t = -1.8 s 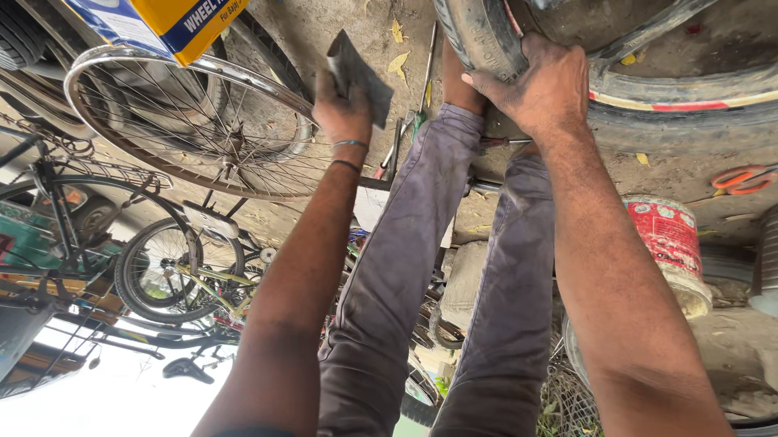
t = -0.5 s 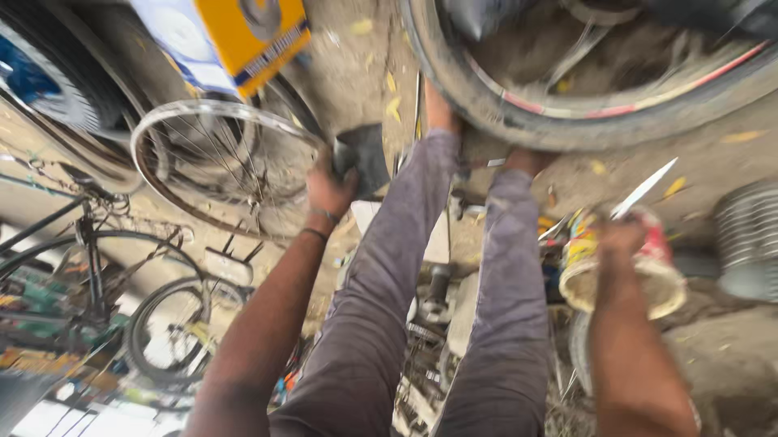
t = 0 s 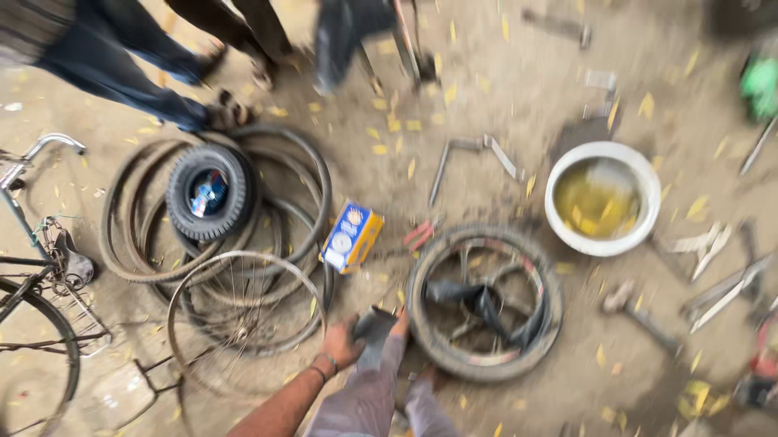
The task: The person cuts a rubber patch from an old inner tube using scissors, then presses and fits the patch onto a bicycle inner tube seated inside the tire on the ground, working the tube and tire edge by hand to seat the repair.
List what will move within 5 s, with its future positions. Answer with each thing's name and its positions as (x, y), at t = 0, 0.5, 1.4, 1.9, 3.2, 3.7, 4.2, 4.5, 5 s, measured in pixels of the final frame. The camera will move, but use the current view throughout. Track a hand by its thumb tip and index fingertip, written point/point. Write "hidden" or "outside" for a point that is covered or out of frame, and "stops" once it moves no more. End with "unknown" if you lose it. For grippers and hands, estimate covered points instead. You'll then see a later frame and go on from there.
dark rubber patch: (374, 330) (419, 324) (495, 370) (451, 372) (415, 308) (363, 276) (394, 307) (390, 293) (324, 250)
orange-handled scissors: hidden hidden (549, 367) (516, 337) (460, 311) (390, 285) (397, 337) (402, 367) (449, 367)
left hand: (362, 342)/(357, 319) (397, 327)/(397, 302) (405, 329)/(450, 386) (435, 347)/(441, 329) (426, 306)/(440, 293) (372, 280)/(385, 250) (397, 290)/(410, 266) (400, 269)/(424, 247) (271, 186)/(390, 193)

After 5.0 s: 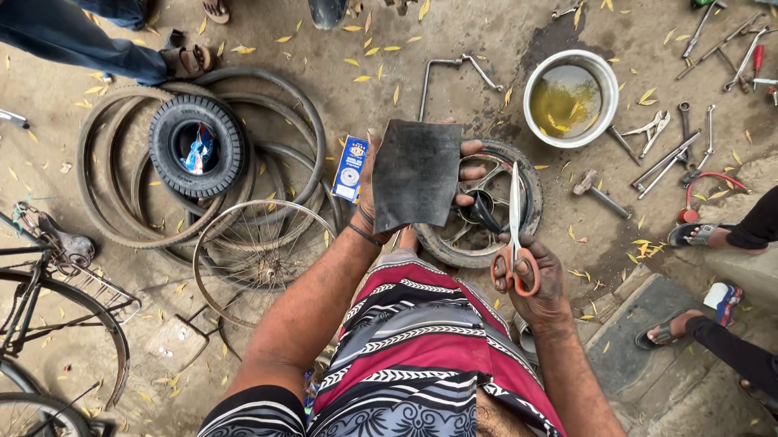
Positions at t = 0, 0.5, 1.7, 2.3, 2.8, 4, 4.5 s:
dark rubber patch: (416, 174) (431, 187) (431, 206) (446, 233) (454, 254) (422, 252) (431, 224)
orange-handled scissors: (514, 240) (519, 241) (506, 232) (511, 220) (514, 201) (472, 246) (478, 239)
left hand: (372, 129)/(458, 122) (397, 150)/(468, 153) (437, 187)/(446, 172) (465, 224)/(465, 201) (475, 246)/(477, 226) (455, 228)/(455, 220) (437, 189)/(437, 182)
right hand: (518, 264)/(503, 237) (511, 263)/(506, 241) (494, 255)/(500, 234) (485, 239)/(504, 207) (482, 227)/(504, 205) (457, 276)/(473, 238) (451, 264)/(461, 233)

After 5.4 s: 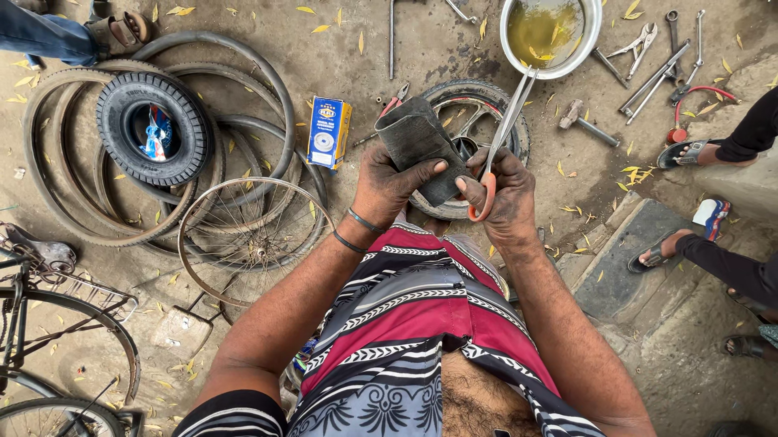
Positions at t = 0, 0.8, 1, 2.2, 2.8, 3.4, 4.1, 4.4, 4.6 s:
dark rubber patch: (422, 148) (392, 137) (396, 138) (375, 128) (388, 119) (503, 195) (491, 224) (493, 210) (489, 203)
orange-handled scissors: (494, 158) (455, 192) (457, 187) (453, 162) (504, 200) hidden hidden hidden hidden
left hand: (440, 167)/(436, 151) (431, 161)/(419, 136) (433, 161)/(426, 142) (383, 123)/(416, 122) (410, 137)/(414, 141) (490, 230)/(487, 211) (466, 206)/(465, 206) (468, 196)/(473, 179) (462, 172)/(471, 164)
right hand: (460, 182)/(473, 164) (428, 214)/(437, 180) (430, 210)/(439, 174) (442, 206)/(442, 189) (493, 211)/(490, 199) (527, 210)/(504, 205) (516, 230)/(503, 207) (520, 213)/(513, 193) (525, 201)/(514, 183)

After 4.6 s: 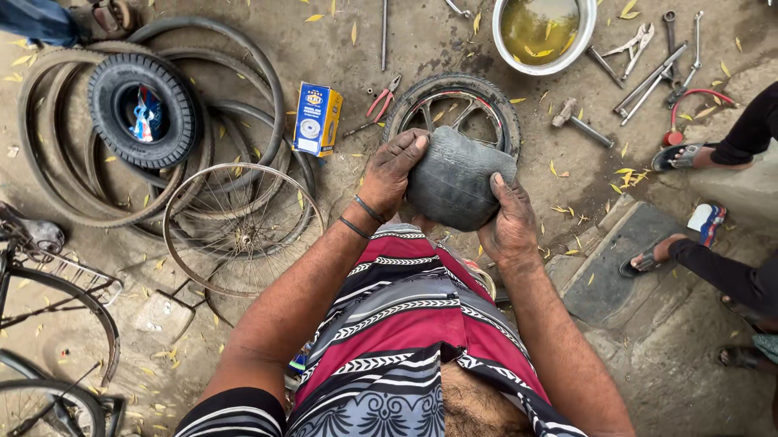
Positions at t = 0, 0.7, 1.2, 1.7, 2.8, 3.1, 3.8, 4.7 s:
dark rubber patch: (459, 178) (445, 152) (446, 155) (483, 186) (382, 273) (386, 263) (377, 263) (439, 194)
motorcycle wheel with red-striped rim and tire: (452, 136) (452, 136) (452, 136) (452, 136) (444, 196) (439, 205) (437, 195) (432, 190)
left hand: (431, 143)/(442, 137) (434, 114)/(440, 119) (430, 122)/(433, 122) (469, 166)/(464, 164) (427, 212)/(427, 194) (423, 221)/(416, 210) (413, 223)/(414, 213) (410, 189)/(409, 184)
right hand: (496, 177)/(487, 159) (488, 155)/(460, 147) (475, 152)/(467, 136) (511, 184)/(500, 173) (383, 276)/(387, 283) (386, 264)/(386, 265) (379, 265)/(376, 266) (429, 205)/(431, 195)

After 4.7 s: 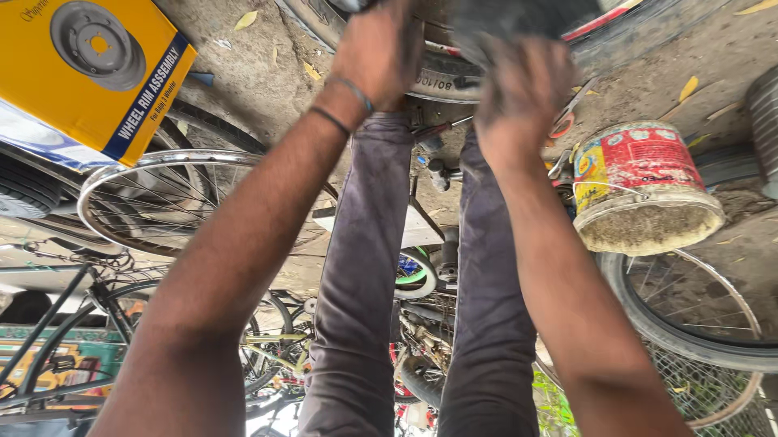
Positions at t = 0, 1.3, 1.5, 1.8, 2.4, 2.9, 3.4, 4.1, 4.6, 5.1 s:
dark rubber patch: (517, 22) (450, 22) (464, 25) (458, 22) hidden hidden hidden hidden hidden hidden
motorcycle wheel with red-striped rim and tire: (486, 24) (499, 19) (506, 17) (514, 16) outside outside outside outside outside outside
black inner tube: outside outside outside outside outside outside outside outside outside (600, 4)
left hand: (423, 30)/(416, 9) (442, 100)/(443, 69) (432, 68)/(436, 51) (431, 80)/(435, 44) (423, 97)/(430, 72) (431, 80)/(429, 71) (436, 93)/(441, 57) (446, 79)/(446, 56) (451, 109)/(445, 75) (346, 11)/outside
right hand: (491, 75)/(489, 46) (480, 79)/(472, 60) (489, 78)/(482, 57) (436, 111)/(463, 52) (434, 121)/(449, 78) (440, 112)/(452, 74) outside (448, 19)/outside (441, 35)/(445, 52) (418, 86)/(424, 59)

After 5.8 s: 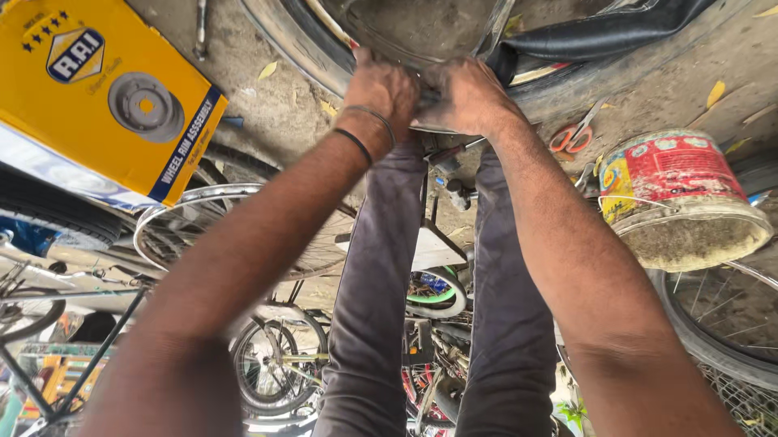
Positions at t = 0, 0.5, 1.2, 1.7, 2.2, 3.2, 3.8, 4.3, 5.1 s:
motorcycle wheel with red-striped rim and tire: (486, 22) (494, 31) (504, 18) (499, 21) (497, 19) outside (461, 23) outside outside
black inner tube: (590, 39) (534, 71) (565, 36) (545, 26) (525, 31) (576, 44) hidden hidden hidden
left hand: (407, 102)/(401, 98) (384, 51)/(385, 31) (450, 131)/(454, 84) (441, 110)/(441, 62) (416, 47)/(396, 35) (411, 108)/(409, 79) (406, 121)/(407, 55) (425, 73)/(415, 55) (430, 69)/(429, 72)
right hand: (420, 117)/(433, 96) (442, 86)/(495, 38) (495, 135)/(512, 71) (466, 135)/(486, 83) (413, 83)/(442, 48) (449, 133)/(452, 74) (450, 89)/(458, 58) (444, 127)/(460, 75) (441, 116)/(453, 76)

